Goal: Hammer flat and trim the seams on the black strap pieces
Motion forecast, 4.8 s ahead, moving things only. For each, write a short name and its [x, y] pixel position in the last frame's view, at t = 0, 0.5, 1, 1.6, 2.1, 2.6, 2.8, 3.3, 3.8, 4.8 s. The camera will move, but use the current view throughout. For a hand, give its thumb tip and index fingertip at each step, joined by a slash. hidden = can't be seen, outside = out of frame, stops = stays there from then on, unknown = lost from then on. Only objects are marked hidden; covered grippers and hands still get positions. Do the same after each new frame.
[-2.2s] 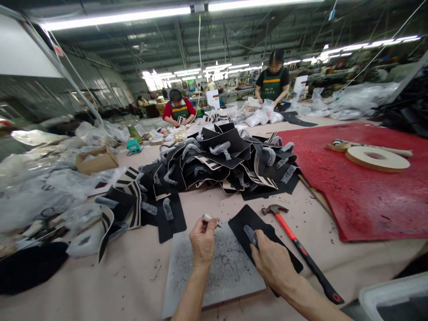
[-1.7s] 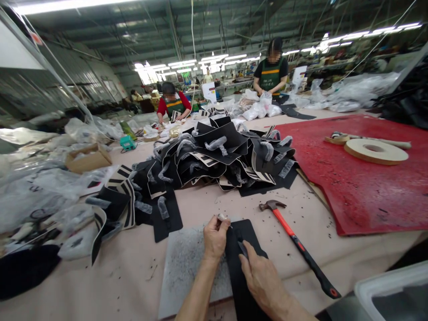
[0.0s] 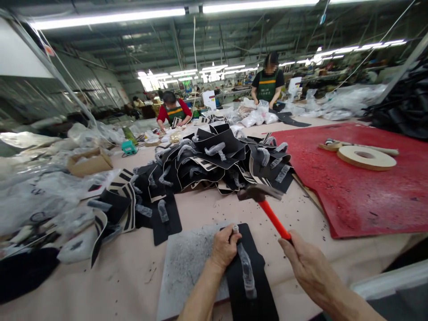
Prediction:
red and black claw hammer: [284, 235] [280, 257] [281, 228] [275, 230] stops
small metal punch tool: [235, 230] [236, 233] [235, 230] [211, 234] [214, 235] [213, 233] [213, 233] [200, 234] [223, 229] [231, 234]
black panel with wrapped handle: [248, 275] [248, 277] [247, 271] [245, 262] hidden hidden hidden hidden hidden hidden
black panel with wrapped handle: [165, 217] [165, 217] [165, 217] [165, 217] [165, 217] [165, 219] [180, 197] [238, 264] [240, 273] [247, 279]
left hand: [237, 235]/[238, 239] [236, 235]/[238, 238] [237, 235]/[239, 238] [219, 234]/[219, 238] [218, 239]/[218, 243] [216, 227]/[220, 229] [217, 236]/[218, 238] [204, 232]/[206, 233] [227, 229]/[228, 231] [234, 237]/[236, 237]
right hand: [279, 244]/[283, 252] [279, 254]/[285, 261] [264, 240]/[265, 229] [254, 235]/[249, 238] [121, 298]/[126, 298] [154, 210]/[159, 197] [167, 188]/[169, 180] [239, 259]/[240, 241] [236, 263]/[237, 264] [267, 244]/[268, 235]

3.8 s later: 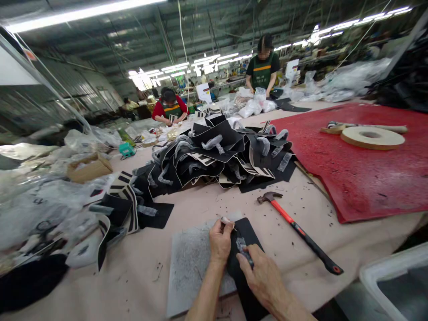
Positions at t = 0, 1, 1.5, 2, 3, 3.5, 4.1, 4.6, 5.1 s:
red and black claw hammer: [299, 230] [299, 230] [286, 220] [317, 204] [300, 235] stops
small metal punch tool: [226, 222] [235, 227] [236, 227] [236, 226] [226, 219] [198, 223] [224, 215] [228, 219] [230, 218]
black panel with wrapped handle: [247, 263] [254, 269] [253, 265] [255, 265] [251, 266] [253, 247] [250, 259] [251, 261] [254, 265]
left hand: [231, 222]/[231, 223] [239, 229]/[240, 229] [238, 230]/[240, 233] [238, 231]/[241, 233] [232, 219]/[232, 225] [201, 219]/[203, 222] [229, 216]/[229, 220] [232, 219]/[232, 221] [234, 221]/[235, 224]
right hand: [242, 255]/[243, 255] [272, 234]/[273, 224] [284, 226]/[287, 236] [297, 232]/[297, 236] [258, 261]/[238, 253] [250, 230]/[248, 222] [243, 249]/[241, 238] [241, 247]/[243, 243] [256, 232]/[256, 226]

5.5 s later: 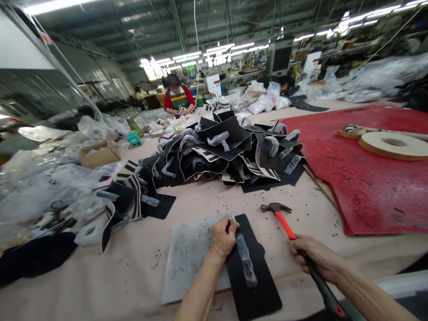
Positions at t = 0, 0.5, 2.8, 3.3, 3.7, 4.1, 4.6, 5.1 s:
red and black claw hammer: [299, 249] [282, 226] hidden hidden hidden [303, 244] stops
small metal punch tool: [232, 220] [233, 222] hidden hidden hidden [220, 213] [219, 212] [210, 215]
black panel with wrapped handle: [223, 139] [223, 139] [223, 139] [215, 159] [210, 176] [212, 189] [207, 178] [240, 245]
right hand: [290, 244]/[294, 246] [275, 227]/[284, 235] unknown

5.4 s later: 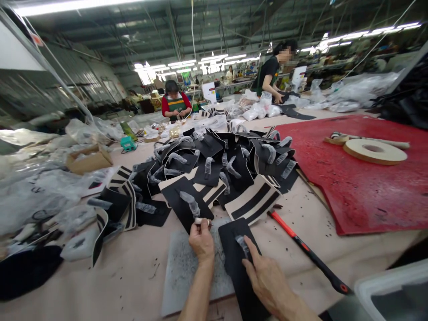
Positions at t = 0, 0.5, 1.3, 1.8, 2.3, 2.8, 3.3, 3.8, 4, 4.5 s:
red and black claw hammer: [303, 247] [303, 247] [291, 230] [302, 242] [293, 234] [289, 238] [290, 235] [291, 233] [302, 240] [302, 240]
small metal punch tool: [201, 222] [226, 224] [227, 224] [229, 225] [232, 228] [236, 231] [235, 229] [235, 230] [234, 229] [214, 224]
black panel with wrapped handle: [246, 263] [250, 270] [251, 269] [248, 269] [250, 273] stops
left hand: [205, 219]/[206, 221] [231, 223]/[232, 226] [231, 223]/[231, 226] [233, 225]/[233, 227] [235, 230]/[238, 230] [237, 233]/[240, 232] [236, 233]/[239, 236] [236, 233]/[240, 235] [237, 233]/[239, 235] [218, 222]/[219, 225]
right hand: [247, 259]/[245, 237] [256, 244]/[251, 244] [291, 215]/[292, 213] [243, 264]/[242, 244] [284, 235]/[287, 228] [285, 235]/[286, 247] unknown

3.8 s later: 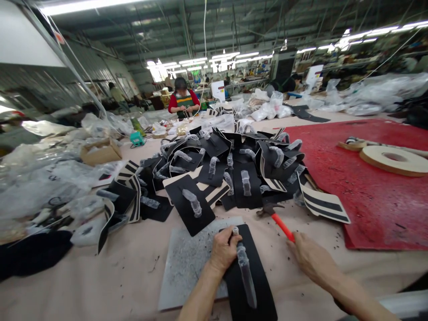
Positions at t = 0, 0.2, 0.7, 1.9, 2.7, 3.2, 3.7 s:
red and black claw hammer: [294, 240] [306, 248] [306, 248] [306, 248] [306, 248] [306, 248] [299, 252]
small metal punch tool: [235, 231] [235, 230] [215, 223] [228, 220] [231, 223] [236, 228] [238, 231]
left hand: [237, 235]/[240, 237] [238, 234]/[240, 237] [219, 222]/[220, 225] [233, 222]/[232, 225] [236, 225]/[235, 227] [240, 231]/[242, 231] [240, 233]/[243, 234]
right hand: [288, 237]/[287, 238] [265, 269]/[249, 253] [265, 281]/[242, 265] [245, 259]/[251, 277] [241, 265]/[240, 263] [270, 252]/[269, 242] [291, 243]/[295, 255]

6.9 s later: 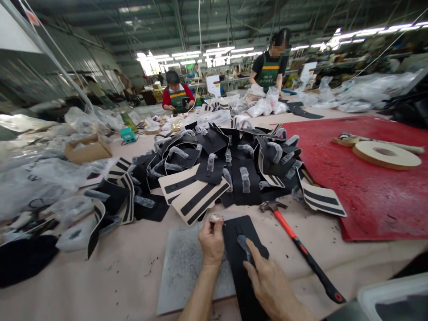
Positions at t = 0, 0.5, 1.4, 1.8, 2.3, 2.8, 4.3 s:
red and black claw hammer: [300, 247] [300, 247] [305, 250] [308, 238] [291, 254] [306, 246] [306, 246]
small metal punch tool: [215, 219] [232, 220] [240, 226] [240, 224] [240, 227] [239, 225] [235, 222]
black panel with wrapped handle: [247, 263] [249, 267] [253, 271] [252, 267] [252, 270] [252, 268] [251, 267]
left hand: [220, 219]/[220, 220] [237, 221]/[236, 223] [243, 229]/[245, 228] [242, 230]/[245, 231] [241, 230]/[244, 231] [242, 229]/[244, 231] [239, 222]/[239, 225]
right hand: [249, 261]/[246, 240] [246, 260]/[246, 263] [299, 249]/[299, 249] [294, 243]/[295, 250] [290, 249]/[294, 256] [279, 254]/[263, 237] [243, 254]/[244, 242]

